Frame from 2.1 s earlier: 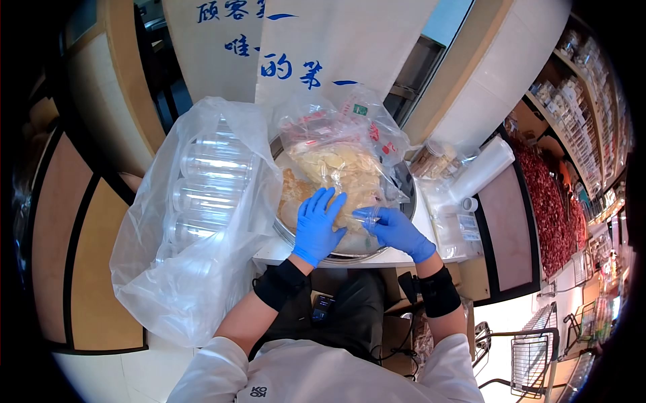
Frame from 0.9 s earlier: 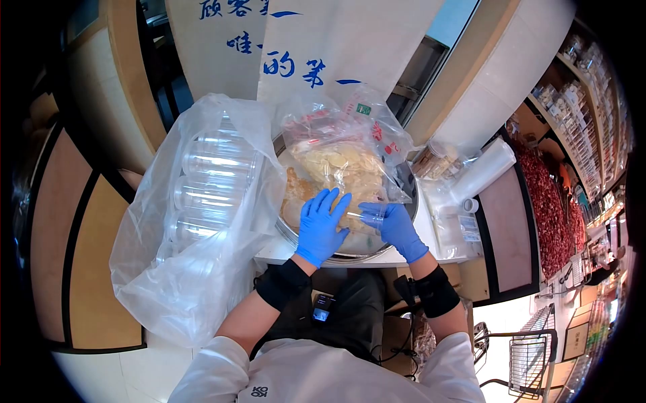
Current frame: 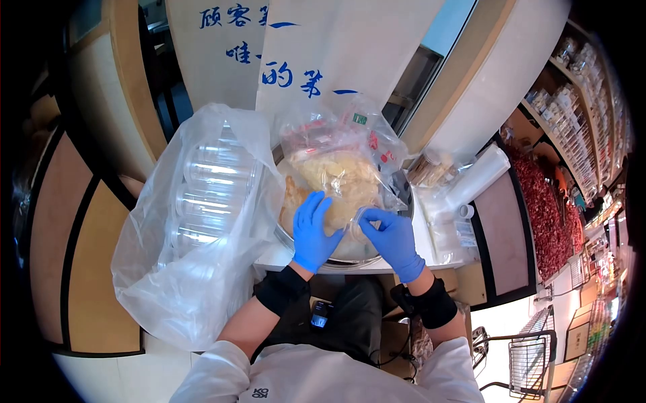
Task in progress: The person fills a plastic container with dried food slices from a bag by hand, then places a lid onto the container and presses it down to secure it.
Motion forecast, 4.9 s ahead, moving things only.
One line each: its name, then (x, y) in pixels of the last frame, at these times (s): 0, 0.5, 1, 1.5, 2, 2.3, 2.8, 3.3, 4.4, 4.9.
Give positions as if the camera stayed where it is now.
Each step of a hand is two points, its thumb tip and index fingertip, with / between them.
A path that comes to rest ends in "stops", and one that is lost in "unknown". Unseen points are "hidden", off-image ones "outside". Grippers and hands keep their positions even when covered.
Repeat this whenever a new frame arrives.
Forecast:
clear plastic jar: (340, 216) (329, 214) (339, 218) (335, 219) (337, 222) (340, 222) (343, 227) (343, 225) (322, 199) (325, 204)
left hand: (343, 227)/(329, 198) (335, 213)/(313, 197) (336, 223)/(330, 199) (341, 225)/(326, 199) (342, 225)/(327, 202) (339, 227)/(330, 202) (342, 231)/(337, 208) (338, 231)/(335, 204) (332, 209)/(299, 181) (338, 209)/(304, 180)
right hand: (361, 222)/(362, 211) (353, 221)/(353, 215) (358, 220)/(360, 209) (356, 232)/(351, 217) (359, 240)/(351, 232) (361, 245)/(354, 238) (359, 244)/(340, 233) (369, 238)/(354, 225) (369, 222)/(368, 216) (350, 222)/(352, 211)

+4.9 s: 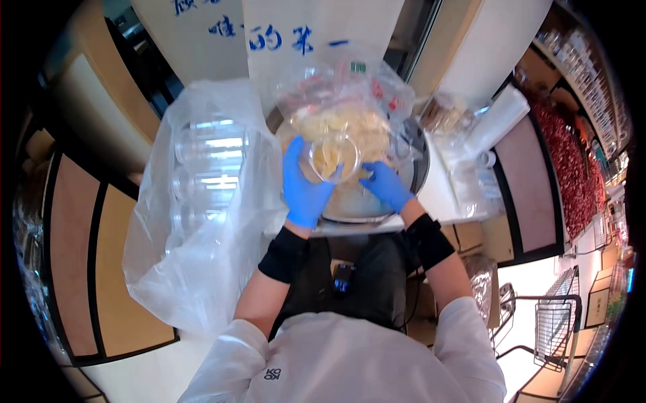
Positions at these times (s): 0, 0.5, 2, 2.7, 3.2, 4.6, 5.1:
clear plastic jar: (326, 161) (349, 174) (349, 169) (341, 176) (342, 181) (346, 167) (348, 165)
pale yellow dried slice: hidden hidden (388, 146) (337, 176) hidden hidden hidden
left hand: (341, 165)/(300, 138) (351, 188)/(332, 152) (344, 182)/(329, 150) (343, 183)/(337, 154) (341, 183)/(340, 157) (345, 179)/(327, 147) (345, 180)/(327, 147)
right hand: (362, 178)/(363, 165) (358, 173)/(365, 152) (399, 143)/(405, 134) (345, 182)/(346, 179) (340, 186)/(336, 181) (350, 174)/(350, 162) (369, 166)/(374, 163)

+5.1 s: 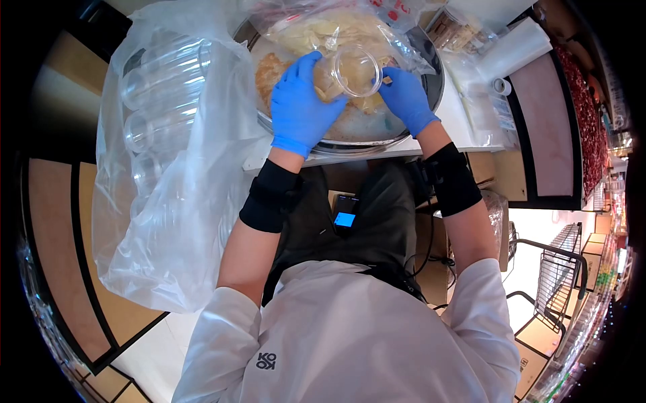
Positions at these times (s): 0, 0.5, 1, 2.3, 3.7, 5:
pale yellow dried slice: (380, 84) (408, 72) (382, 81) (357, 81) hidden hidden
pale yellow dried slice: hidden hidden hidden hidden (377, 79) (393, 72)
right hand: (372, 78)/(378, 75) (415, 57)/(414, 59) (386, 69)/(388, 53) (365, 72)/(363, 62) (374, 84)/(373, 61) (410, 67)/(412, 53)

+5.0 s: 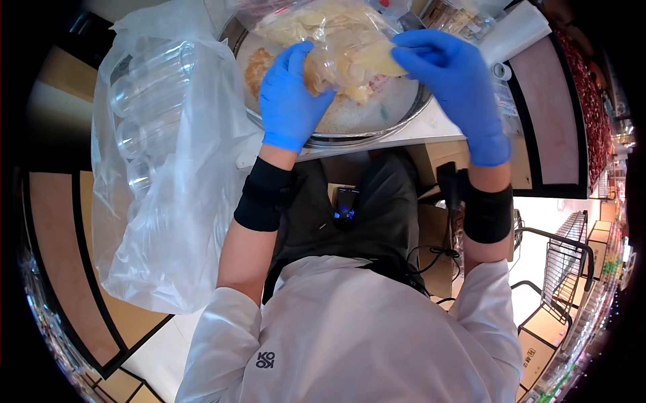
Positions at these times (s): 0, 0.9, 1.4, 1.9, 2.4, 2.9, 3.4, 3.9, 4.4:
clear plastic jar: (333, 66) (302, 79) (324, 58) (326, 60) (325, 61) (325, 61) (325, 63) (330, 67) (319, 77)
pale yellow dried slice: hidden hidden hidden (355, 81) (352, 83) (360, 66) (376, 54) (339, 61) (321, 77)
left hand: (332, 85)/(308, 43) (324, 65)/(268, 45) (338, 83)/(294, 48) (336, 85)/(296, 48) (337, 87)/(298, 47) (337, 85)/(297, 45) (334, 85)/(298, 47) (340, 89)/(307, 45) (334, 91)/(319, 48)
right hand: (398, 52)/(400, 37) (355, 74)/(358, 62) (349, 86)/(351, 75) (349, 86)/(351, 78) (345, 90)/(346, 74) (350, 70)/(352, 57) (370, 54)/(376, 46) (349, 55)/(353, 45) (332, 79)/(330, 78)

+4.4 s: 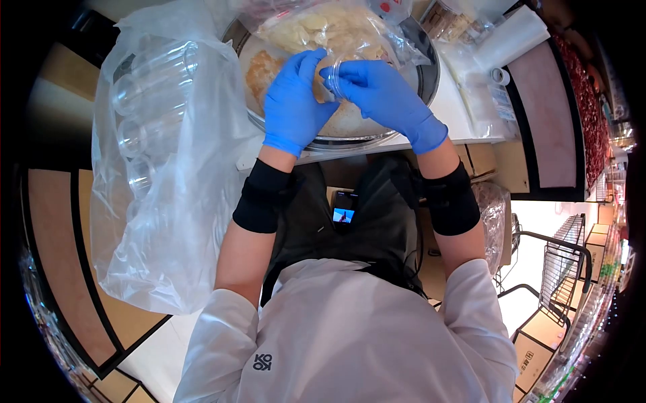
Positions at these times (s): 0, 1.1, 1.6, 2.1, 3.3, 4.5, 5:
clear plastic jar: (321, 81) (353, 82) (348, 85) (348, 85) (343, 100) (333, 59) (337, 64)
pale yellow dried slice: (323, 81) (354, 79) (340, 84) (344, 87) hidden hidden hidden
left hand: (336, 94)/(322, 51) (342, 101)/(320, 48) (337, 96)/(315, 49) (338, 95)/(314, 49) (333, 95)/(326, 51) (335, 88)/(299, 52) (335, 92)/(302, 53)
right hand: (334, 83)/(332, 81) (384, 71)/(373, 62) (380, 90)/(361, 78) (388, 95)/(369, 88) (368, 116)/(353, 127) (361, 81)/(358, 76) (347, 80)/(357, 65)

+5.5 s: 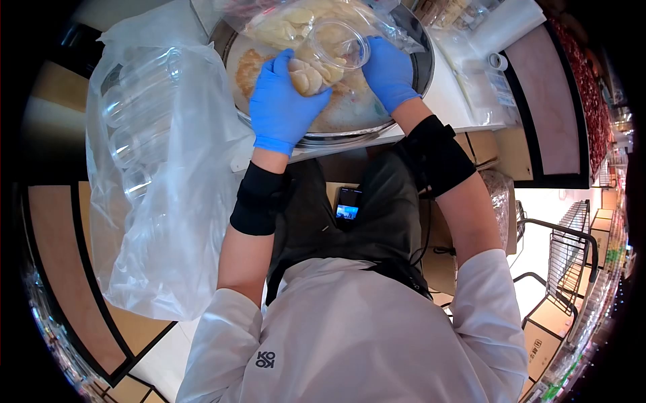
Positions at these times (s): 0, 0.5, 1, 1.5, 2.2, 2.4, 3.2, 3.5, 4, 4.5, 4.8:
clear plastic jar: (327, 58) (328, 68) (327, 70) (337, 79) (336, 84) (320, 81) (333, 82) (338, 84) (336, 81) (344, 82) (337, 77)
pale yellow dried slice: hidden (402, 35) (384, 52) (341, 72) (332, 76) (312, 72) (328, 75) (332, 78) (322, 74) (332, 75) (323, 72)
left hand: (327, 87)/(289, 49) (323, 88)/(289, 49) (324, 90)/(283, 46) (343, 101)/(302, 43) (337, 96)/(306, 42) (323, 85)/(279, 46) (329, 96)/(294, 41) (333, 97)/(303, 42) (329, 92)/(299, 41) (333, 97)/(309, 43) (333, 96)/(304, 42)
right hand: (363, 51)/(361, 43) (434, 29)/(429, 15) (419, 43)/(416, 26) (379, 73)/(368, 54) (362, 77)/(353, 59) (355, 110)/(334, 87) (360, 82)/(360, 63) (358, 70)/(363, 61) (393, 113)/(350, 74) (412, 103)/(362, 60) (412, 79)/(348, 45)

